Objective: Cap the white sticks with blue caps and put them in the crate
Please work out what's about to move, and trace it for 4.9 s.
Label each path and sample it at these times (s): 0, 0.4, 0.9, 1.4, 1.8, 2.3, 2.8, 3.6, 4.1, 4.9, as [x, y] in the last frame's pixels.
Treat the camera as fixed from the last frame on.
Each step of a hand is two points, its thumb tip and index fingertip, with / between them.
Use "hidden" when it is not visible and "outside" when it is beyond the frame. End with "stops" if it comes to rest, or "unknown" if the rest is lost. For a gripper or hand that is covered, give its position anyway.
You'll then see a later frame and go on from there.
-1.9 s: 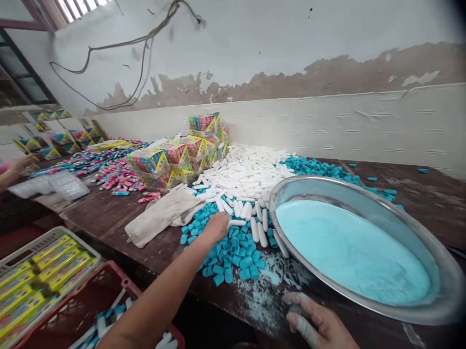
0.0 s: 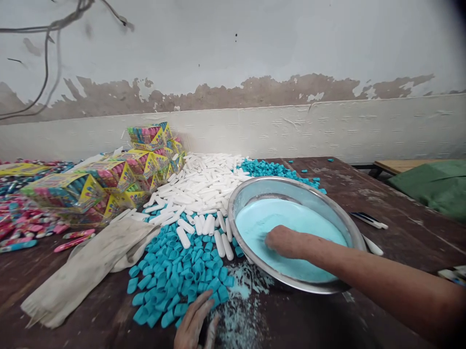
white sticks: [272, 243] [269, 242] [266, 238] [294, 242] [300, 246] [249, 246] [184, 315] [187, 318] [196, 321] [222, 341]
blue cap: hidden hidden hidden hidden hidden hidden hidden hidden [222, 289] [234, 331]
left hand: [213, 315]/[216, 301] [211, 315]/[215, 300] [216, 312]/[220, 297] [294, 247]/[292, 246] [295, 245]/[301, 245] [250, 250]/[251, 244] [187, 305]/[189, 307] [190, 308]/[192, 311] [202, 315]/[207, 318] outside
right hand: [278, 245]/[276, 251] [279, 245]/[274, 248] [274, 245]/[269, 247] [300, 248]/[294, 249] [321, 256]/[294, 241] [329, 309]/[313, 293] [232, 278]/[229, 278] unknown

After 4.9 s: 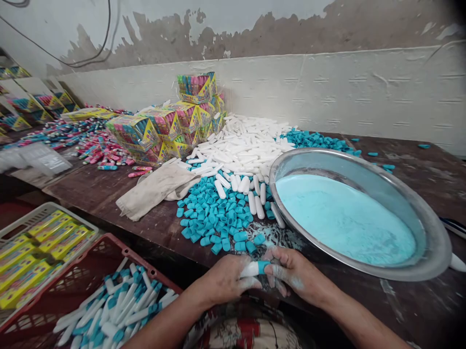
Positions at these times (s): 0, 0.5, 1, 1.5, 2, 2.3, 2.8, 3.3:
white sticks: [250, 270] [253, 276] [225, 263] [228, 263] [226, 257] [223, 256] stops
blue cap: [264, 268] [261, 275] [236, 258] [239, 257] [237, 251] [233, 249] stops
left hand: [259, 283]/[249, 278] [248, 280]/[248, 273] [234, 265]/[226, 265] [238, 265]/[229, 266] [236, 257]/[231, 260] [234, 255]/[231, 255] stops

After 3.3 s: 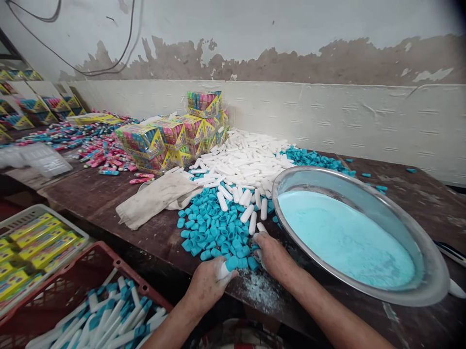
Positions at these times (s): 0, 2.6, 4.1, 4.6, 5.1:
white sticks: hidden [265, 242] [300, 227] [305, 230] [312, 232]
left hand: [234, 272]/[229, 274] [244, 239]/[243, 234] [232, 260]/[236, 246] unknown
right hand: [260, 251]/[253, 247] [293, 273]/[286, 266] [311, 234]/[305, 237] [320, 236]/[314, 240] [318, 238]/[314, 239]

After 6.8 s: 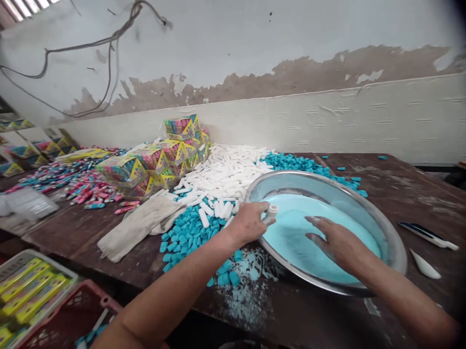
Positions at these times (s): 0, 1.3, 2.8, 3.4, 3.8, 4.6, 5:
white sticks: [270, 212] [194, 264] [235, 307] [223, 290] [194, 290] [204, 286] [212, 293]
blue cap: hidden hidden [239, 299] [228, 285] [205, 279] [215, 278] [222, 286]
blue cap: hidden hidden hidden hidden hidden [220, 272] [223, 282]
left hand: [273, 221]/[271, 218] [199, 265]/[205, 262] [238, 316]/[231, 307] [223, 298]/[220, 294] [203, 289]/[199, 291] [211, 290]/[205, 291] [218, 298]/[211, 294]
right hand: [308, 236]/[299, 226] [222, 246]/[224, 243] [239, 303]/[245, 299] [229, 273]/[227, 274] [217, 240]/[218, 239] [218, 268]/[223, 272] [222, 281]/[227, 283]

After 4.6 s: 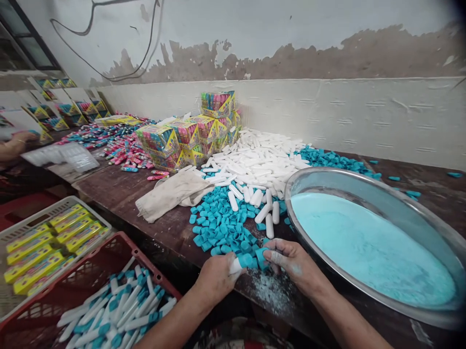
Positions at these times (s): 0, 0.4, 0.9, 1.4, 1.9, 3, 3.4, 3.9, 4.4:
white sticks: [235, 266] [244, 274] [235, 287] hidden hidden hidden hidden hidden hidden
white sticks: hidden hidden hidden [269, 225] [262, 239] [303, 234] [318, 233] [311, 231] hidden
blue cap: [246, 261] [253, 270] [243, 283] hidden hidden hidden hidden hidden hidden
blue cap: [262, 258] [263, 268] [248, 281] hidden hidden hidden hidden hidden hidden
left hand: [243, 271]/[235, 270] [251, 280]/[242, 274] [236, 290]/[231, 288] [160, 279]/[158, 266] [245, 250]/[245, 242] [251, 264]/[256, 250] stops
right hand: [261, 254]/[263, 258] [265, 267]/[267, 270] [244, 284]/[247, 286] [275, 233]/[271, 229] [268, 250]/[263, 236] [344, 244]/[336, 247] [329, 244]/[320, 238] [322, 242]/[318, 241] [326, 241]/[318, 242]

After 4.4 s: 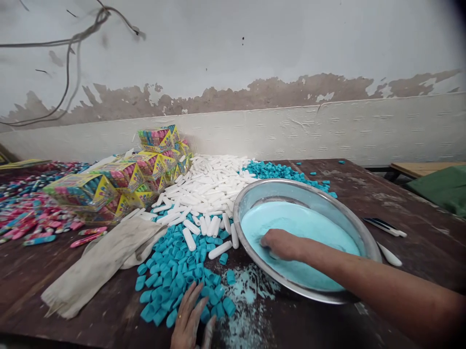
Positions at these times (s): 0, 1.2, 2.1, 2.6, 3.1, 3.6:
white sticks: hidden [293, 251] [184, 314] [197, 321] [218, 339] [230, 330]
blue cap: hidden hidden hidden [223, 304] [228, 328] [231, 325]
left hand: [208, 315]/[211, 298] [293, 254]/[294, 254] [187, 305]/[194, 304] [202, 323]/[206, 327] outside/[222, 348] [225, 340]/[227, 330]
right hand: [276, 252]/[270, 255] [316, 265]/[286, 242] [229, 278]/[222, 276] [226, 295]/[227, 296] [225, 333]/[232, 332] [233, 329]/[237, 326]

